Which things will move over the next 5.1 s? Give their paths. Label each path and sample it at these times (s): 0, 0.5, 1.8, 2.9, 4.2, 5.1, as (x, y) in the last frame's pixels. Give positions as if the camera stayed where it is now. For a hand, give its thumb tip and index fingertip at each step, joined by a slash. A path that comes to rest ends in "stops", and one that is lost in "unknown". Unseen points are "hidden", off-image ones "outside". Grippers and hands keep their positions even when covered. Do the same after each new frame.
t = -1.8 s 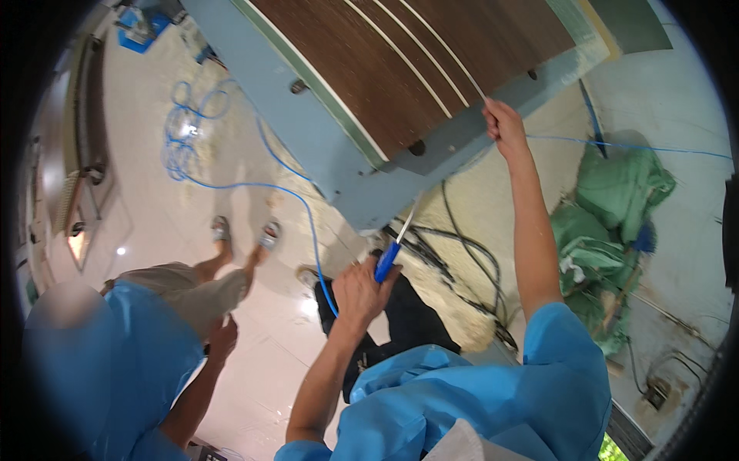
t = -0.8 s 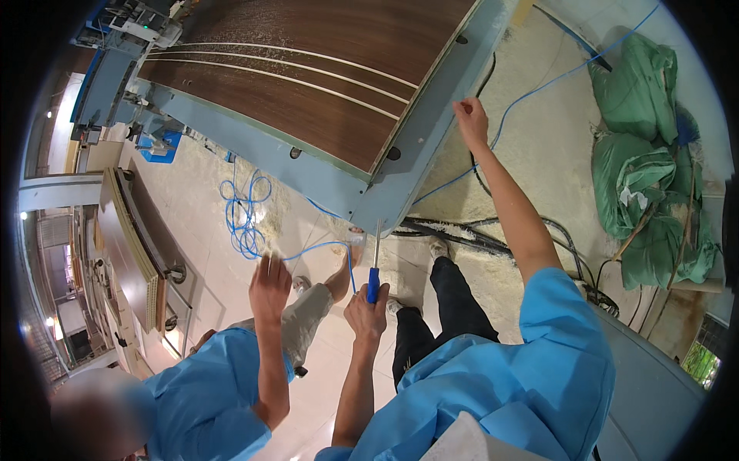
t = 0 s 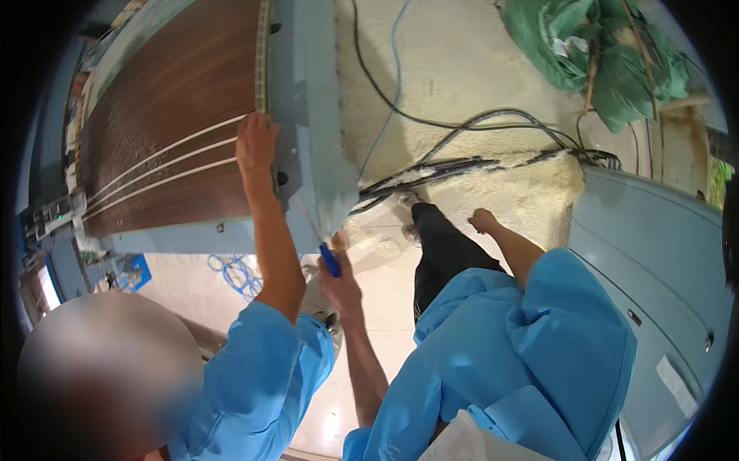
blue air blow gun: (329, 258) (378, 270) (371, 216) (228, 199) (170, 134) (427, 285)
left hand: (344, 252)/(337, 255) (402, 237)/(388, 235) (371, 177)/(365, 194) (230, 197)/(234, 213) (163, 167)/(167, 176) (446, 331)/(444, 328)
right hand: (467, 219)/(475, 225) (472, 137)/(474, 146) (488, 116)/(489, 117) (519, 147)/(521, 150) (485, 218)/(483, 219) (504, 341)/(504, 340)

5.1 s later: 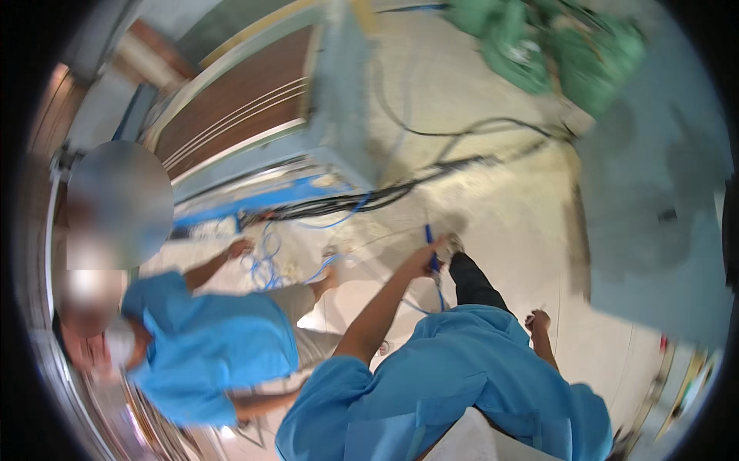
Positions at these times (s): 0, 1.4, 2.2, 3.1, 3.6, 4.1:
blue air blow gun: (432, 244) (496, 315) stops
printed paper sheets: hidden (689, 392) (689, 392) (676, 412) hidden (683, 397)
left hand: (435, 234)/(439, 249) (659, 412)/(658, 409) (673, 402)/(667, 389) (660, 416)/(661, 410) (675, 414)/(676, 406) (678, 399)/(679, 389)
right hand: (529, 311)/(529, 312) (630, 437)/(629, 429) unknown

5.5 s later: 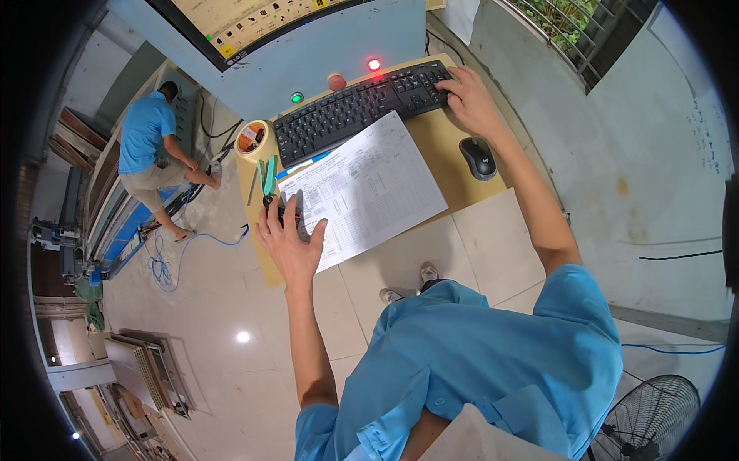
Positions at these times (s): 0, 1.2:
left hand: (324, 222)/(294, 199) (304, 217)/(281, 206)
right hand: (451, 100)/(440, 90) (367, 223)/(364, 192)

